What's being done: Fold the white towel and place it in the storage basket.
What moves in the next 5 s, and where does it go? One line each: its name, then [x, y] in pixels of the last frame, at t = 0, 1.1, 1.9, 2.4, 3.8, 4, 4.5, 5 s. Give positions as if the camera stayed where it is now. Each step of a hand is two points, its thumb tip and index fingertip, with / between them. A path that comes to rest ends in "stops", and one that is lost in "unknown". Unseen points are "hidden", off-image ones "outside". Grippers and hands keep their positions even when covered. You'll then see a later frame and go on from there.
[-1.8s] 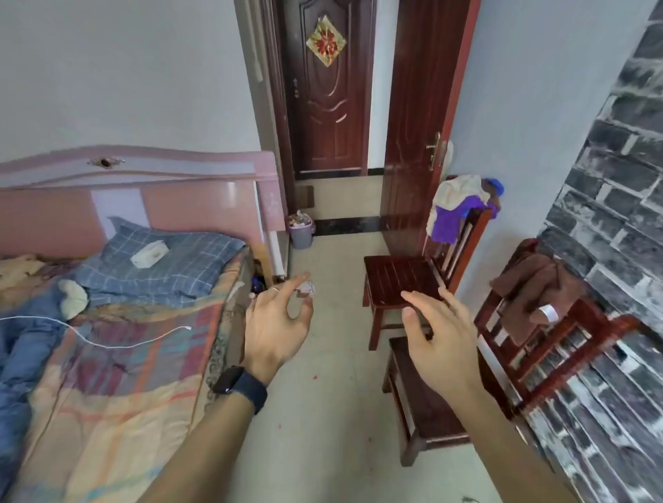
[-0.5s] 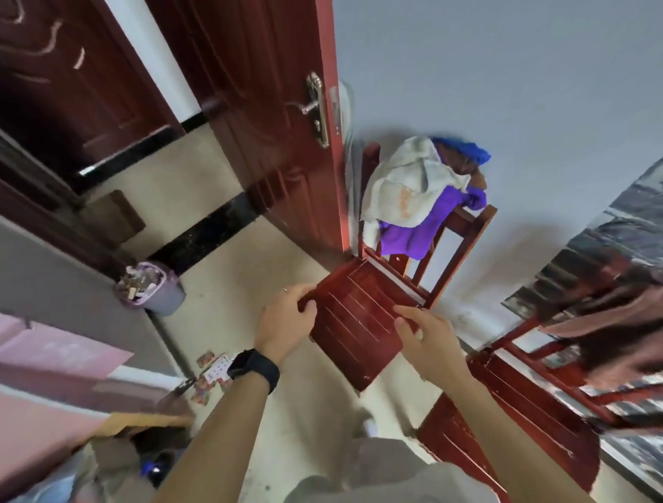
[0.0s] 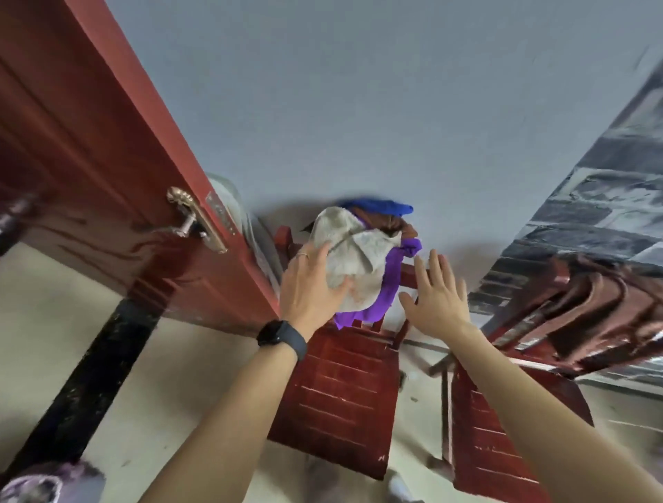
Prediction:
white towel with orange pattern: [354, 254] [350, 142] [434, 426] [393, 425] [410, 445] [403, 448] [382, 422] [323, 431]
left hand: [351, 281]/[331, 246] outside [333, 312]/[329, 311] [329, 349]/[339, 354] [428, 465]/[427, 400] [379, 411]/[381, 392] [290, 373]/[295, 366] [265, 369]/[275, 365]
right hand: [402, 291]/[419, 258] [437, 144]/[483, 99] [555, 349]/[574, 316] [508, 415]/[508, 439] [461, 430]/[462, 426] [487, 432]/[489, 426] [525, 430]/[512, 425] [415, 438]/[415, 435]

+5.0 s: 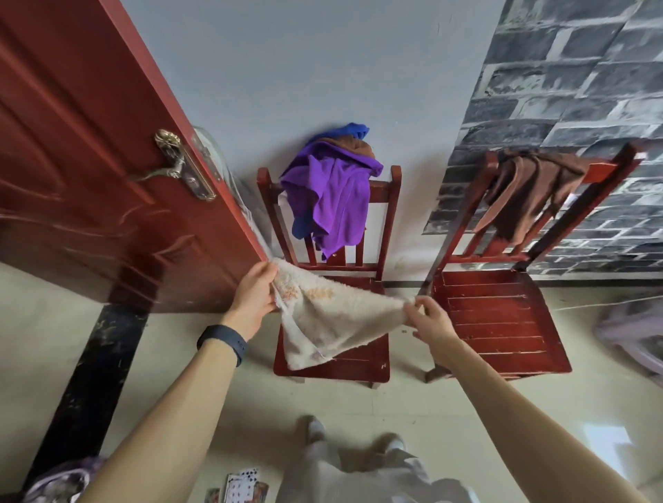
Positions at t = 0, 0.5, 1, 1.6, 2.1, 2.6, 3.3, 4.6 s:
white towel with orange pattern: [331, 316] [329, 301] [327, 312] [322, 353] [331, 319] [333, 320] [329, 310] [334, 315]
left hand: [275, 266]/[282, 262] [258, 278]/[264, 277] [263, 306]/[269, 304] [268, 335]/[264, 329] [293, 286]/[289, 288] [290, 351]/[282, 351] [287, 329]/[286, 328] [296, 348]/[289, 355]
right hand: [404, 301]/[404, 303] [399, 293]/[399, 279] [401, 309]/[398, 295] [397, 332]/[394, 329] [385, 289]/[383, 286] [367, 359]/[374, 361] [382, 321]/[385, 325] [379, 351]/[383, 358]

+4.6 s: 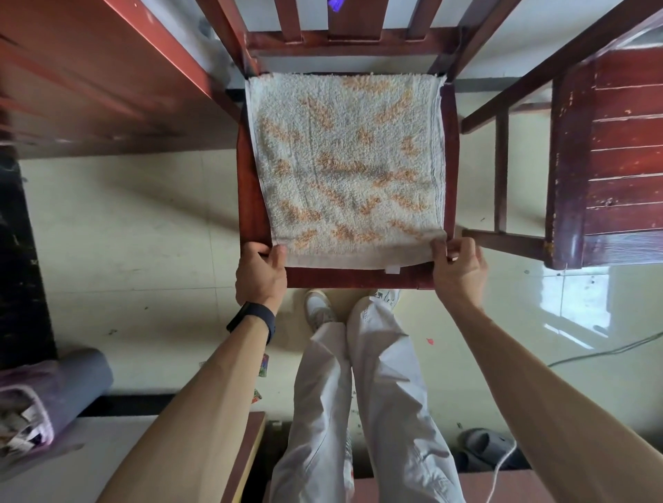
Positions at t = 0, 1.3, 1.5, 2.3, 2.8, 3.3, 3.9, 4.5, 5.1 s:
white towel with orange pattern: [350, 171] [364, 338] [416, 431] [415, 257] [387, 8] [344, 221] [346, 200] stops
left hand: [280, 244]/[268, 253] [59, 255]/[79, 217] outside outside/[34, 155] [28, 11]/[67, 21] [244, 291]/[247, 289] [263, 153]/[266, 154] [266, 146]/[261, 150] [321, 199]/[301, 159]
right hand: [440, 240]/[446, 251] outside outside outside outside [466, 300]/[461, 293] [448, 178]/[444, 183] [439, 160]/[437, 166] [375, 194]/[393, 160]

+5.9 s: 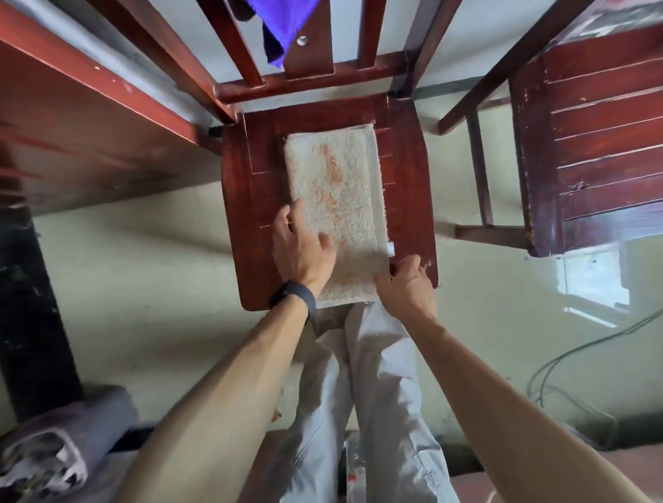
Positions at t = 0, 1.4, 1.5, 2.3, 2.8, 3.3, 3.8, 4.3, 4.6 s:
white towel with orange pattern: [340, 213] [328, 236] [328, 231] [333, 216] [330, 215] [330, 219] [406, 223] hidden hidden
left hand: [322, 235]/[300, 202] [284, 280]/[303, 261] [296, 258]/[297, 248] [286, 178]/[283, 199] [321, 223]/[314, 189] [302, 211]/[287, 208] [359, 195]/[347, 176] unknown
right hand: [381, 270]/[396, 270] [392, 257]/[379, 255] [381, 248]/[373, 238] [368, 167]/[373, 191] [338, 214]/[347, 180] [358, 201]/[376, 200] [471, 216]/[473, 211] unknown

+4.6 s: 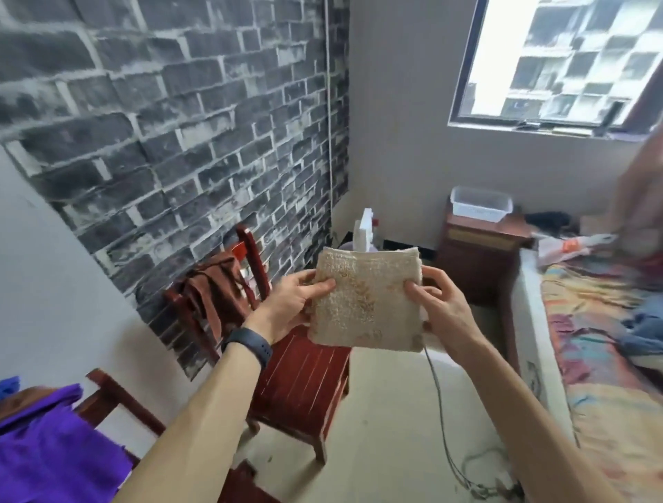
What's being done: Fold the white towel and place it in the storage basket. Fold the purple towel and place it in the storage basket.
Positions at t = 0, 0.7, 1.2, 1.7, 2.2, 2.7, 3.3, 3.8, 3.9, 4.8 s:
white towel with orange pattern: [367, 299] [494, 183] [504, 143] [518, 136] [492, 180] [473, 196] [472, 200] [473, 199] [472, 195] hidden
left hand: [334, 283]/[333, 275] [472, 167]/[467, 167] [488, 130]/[486, 131] [505, 128]/[503, 131] [481, 175]/[479, 179] [464, 189]/[459, 192] [467, 200]/[466, 197] [464, 199]/[465, 197] [464, 196]/[462, 197] [432, 202]/[424, 206]
right hand: [406, 285]/[409, 271] [530, 169]/[533, 167] [532, 134]/[534, 132] [540, 128]/[541, 127] [507, 177]/[507, 178] [484, 197]/[484, 202] [479, 203]/[480, 200] [483, 205]/[481, 199] [486, 200]/[481, 197] [424, 160]/[419, 164]

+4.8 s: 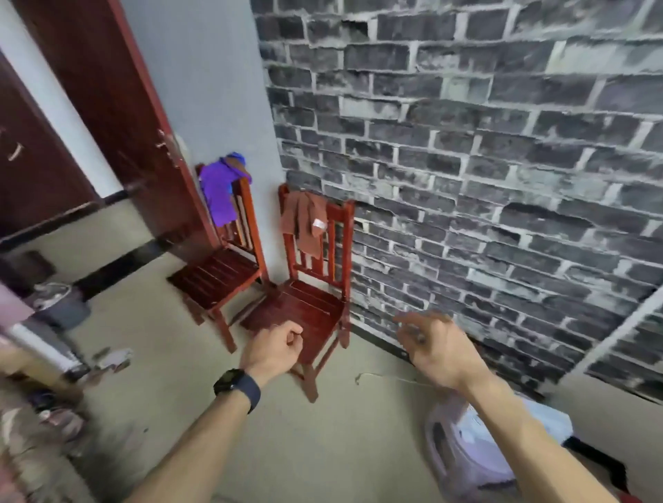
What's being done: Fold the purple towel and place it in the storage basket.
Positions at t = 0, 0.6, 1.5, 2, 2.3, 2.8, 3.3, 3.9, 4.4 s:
purple towel: [219, 189] [219, 189] [219, 189] [219, 189] [219, 189] [223, 188] [212, 172] [167, 107] [177, 141]
left hand: [300, 337]/[303, 331] [148, 244]/[152, 242] [86, 216]/[91, 216] [160, 180]/[166, 180] [192, 164]/[199, 161] [221, 162]/[226, 158] [211, 140]/[212, 143] [166, 64]/[168, 67] [151, 115]/[149, 118]
right hand: [401, 330]/[392, 323] [224, 225]/[220, 226] [139, 209]/[137, 209] [193, 183]/[199, 181] [220, 178]/[234, 174] [220, 178]/[237, 183] [219, 178]/[238, 183] [181, 123]/[189, 133] [203, 130]/[207, 129]

